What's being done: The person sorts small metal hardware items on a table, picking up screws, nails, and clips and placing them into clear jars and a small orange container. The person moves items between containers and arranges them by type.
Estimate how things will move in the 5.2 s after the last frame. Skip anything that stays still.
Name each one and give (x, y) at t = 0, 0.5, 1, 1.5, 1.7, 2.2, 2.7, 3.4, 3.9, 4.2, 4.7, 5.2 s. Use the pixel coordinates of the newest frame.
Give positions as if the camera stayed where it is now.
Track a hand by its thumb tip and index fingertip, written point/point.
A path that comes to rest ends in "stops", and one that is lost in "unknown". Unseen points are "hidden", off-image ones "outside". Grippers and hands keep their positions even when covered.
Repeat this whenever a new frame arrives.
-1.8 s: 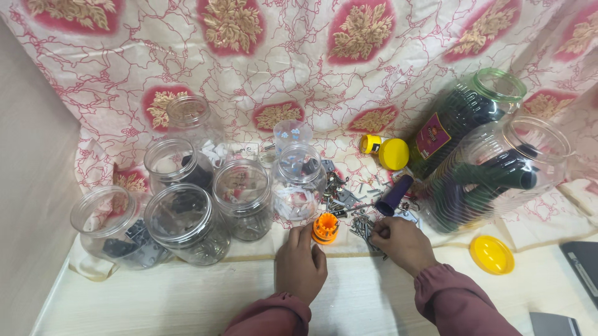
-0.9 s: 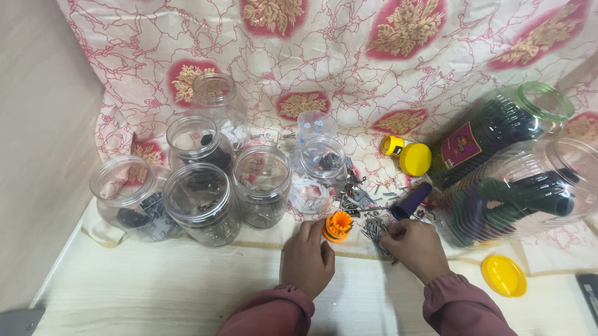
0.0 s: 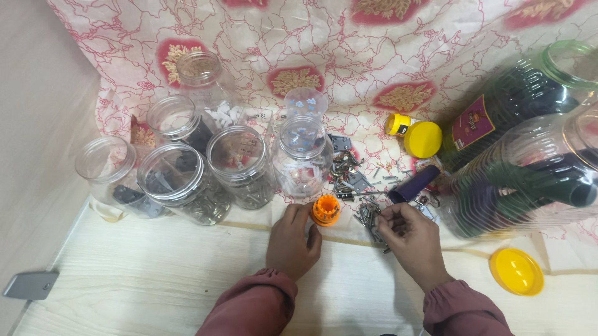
small metal screwdriver bit: hidden hidden hidden hidden (348, 227) (344, 228) (354, 216) (340, 206) (337, 206) (338, 201) hidden hidden
left hand: (315, 228)/(314, 203) (314, 228)/(312, 207) (315, 229)/(312, 205) (320, 233)/(313, 208) (328, 234)/(314, 208) (331, 228)/(313, 208) (327, 226)/(315, 205) (326, 227)/(316, 205) (316, 236)/(311, 208) (324, 241)/(310, 206) (321, 237)/(308, 201) (328, 243)/(308, 205)
right hand: (379, 221)/(384, 217) (382, 217)/(387, 211) (374, 221)/(373, 203) (355, 230)/(357, 220) (350, 233)/(351, 226) (349, 236)/(349, 229) (365, 226)/(362, 217) (346, 210)/(346, 202) (343, 212)/(340, 204) (339, 214)/(342, 198) (341, 219)/(343, 190) (321, 240)/(336, 203)

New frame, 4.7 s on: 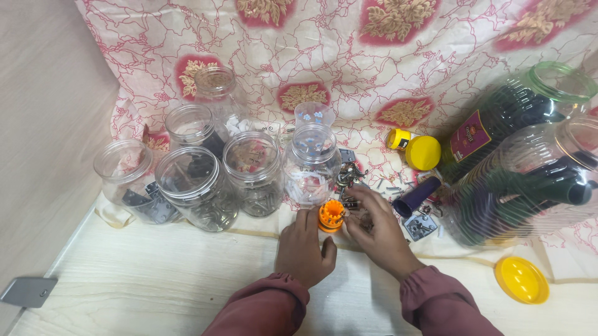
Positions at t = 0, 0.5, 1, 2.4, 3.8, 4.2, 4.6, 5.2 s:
orange screwdriver bit holder: (331, 216) (331, 226) (332, 225) (336, 224) (327, 230) (336, 225) stops
dark purple plastic cone: (416, 197) (416, 197) (416, 197) (416, 197) (416, 197) (416, 197) (440, 187) (415, 187)
long dark screw: hidden hidden (374, 204) (380, 191) (270, 160) hidden hidden hidden
left hand: (329, 240)/(316, 204) (335, 244)/(316, 208) (336, 240)/(323, 214) (337, 241)/(325, 207) (336, 242)/(323, 220) (344, 242)/(328, 212) stops
right hand: (348, 221)/(349, 192) (328, 242)/(342, 207) (377, 219)/(377, 216) (387, 203)/(390, 199) (277, 169)/(273, 148) (316, 174)/(317, 156) (391, 211)/(397, 183) (415, 217)/(406, 194)

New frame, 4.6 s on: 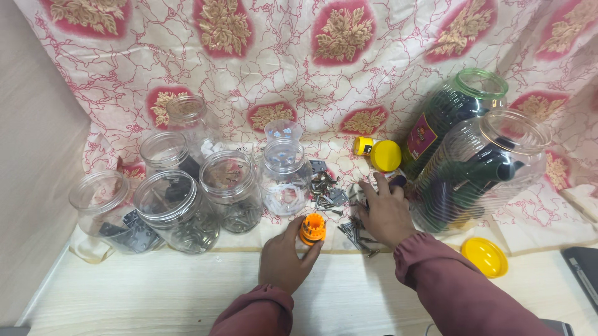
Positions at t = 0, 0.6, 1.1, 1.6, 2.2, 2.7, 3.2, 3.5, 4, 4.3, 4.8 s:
dark purple plastic cone: (397, 184) (377, 187) (441, 124) (571, 94) hidden hidden hidden hidden hidden hidden hidden
right hand: (359, 210)/(362, 185) (380, 213)/(370, 194) (447, 134)/(463, 115) outside (500, 111)/(504, 115) (480, 117)/(494, 113) (363, 194)/(377, 161) (332, 251)/(335, 213) (333, 236)/(335, 218) (337, 231)/(330, 208) (342, 219)/(336, 215)

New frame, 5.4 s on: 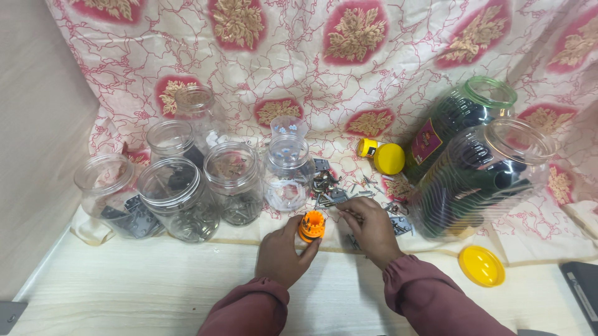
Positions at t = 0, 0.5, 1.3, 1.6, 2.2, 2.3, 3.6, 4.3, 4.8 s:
orange screwdriver bit holder: (311, 226) (314, 228) (314, 228) (314, 228) (314, 228) (314, 228) (335, 195) (356, 158) (358, 156)
small silver screw: (337, 211) (328, 202) (292, 187) (278, 169) hidden hidden hidden hidden hidden
left hand: (318, 241)/(303, 217) (319, 242)/(288, 209) (297, 192)/(296, 172) (277, 176)/(278, 163) (238, 157)/(223, 159) (239, 159)/(225, 162) (300, 227)/(302, 221) (304, 233)/(306, 221) (305, 230)/(306, 218)
right hand: (342, 214)/(341, 208) (332, 208)/(331, 201) (301, 188)/(292, 185) (288, 174)/(281, 167) (323, 185)/(320, 179) (319, 201)/(321, 190) (327, 204)/(345, 184) (344, 166)/(365, 143) (323, 156)/(316, 146)

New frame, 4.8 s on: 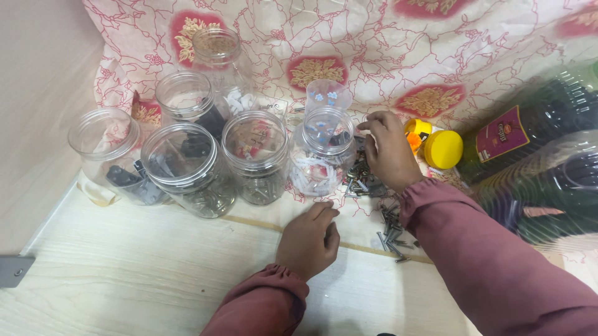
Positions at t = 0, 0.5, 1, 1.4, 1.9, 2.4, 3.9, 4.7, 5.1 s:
orange screwdriver bit holder: (413, 142) (413, 142) (413, 142) (413, 142) (413, 142) (413, 142) (406, 149) (348, 209) (350, 211)
thin metal screwdriver bit: hidden hidden hidden (375, 147) (404, 204) (390, 214) hidden hidden (375, 202)
left hand: (334, 226)/(337, 213) (333, 227)/(337, 212) (333, 227)/(336, 214) (343, 229)/(336, 214) (346, 234)/(339, 212) (352, 242)/(352, 219) (342, 236)/(341, 215) (344, 227)/(335, 194) (341, 226)/(336, 198)
right hand: (366, 140)/(360, 127) (331, 135)/(328, 126) (343, 143)/(344, 133) (378, 151)/(386, 152) (418, 208)/(412, 208) (412, 220)/(395, 212) (393, 152)/(422, 142) (358, 219)/(357, 191) (391, 206)/(388, 187)

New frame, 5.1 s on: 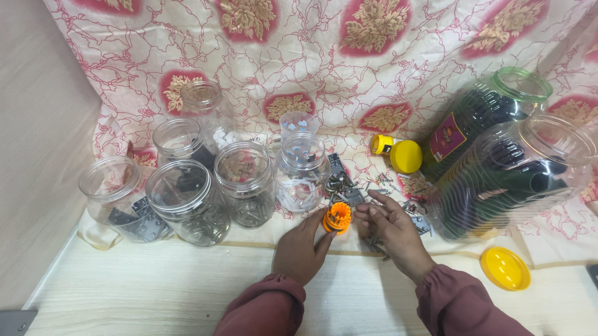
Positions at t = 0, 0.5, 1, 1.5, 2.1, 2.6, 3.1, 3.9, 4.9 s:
left hand: (332, 233)/(324, 209) (331, 234)/(323, 210) (331, 235)/(324, 210) (332, 235)/(324, 210) (327, 235)/(324, 210) (317, 231)/(324, 210) (316, 235)/(325, 210) (319, 234)/(325, 209) (328, 237)/(326, 209)
right hand: (374, 210)/(368, 195) (364, 218)/(374, 192) (361, 219)/(365, 203) (357, 219)/(360, 200) (355, 219)/(371, 207) (354, 217)/(375, 215) (356, 222)/(354, 212) (356, 226)/(353, 216) (353, 222)/(354, 216)

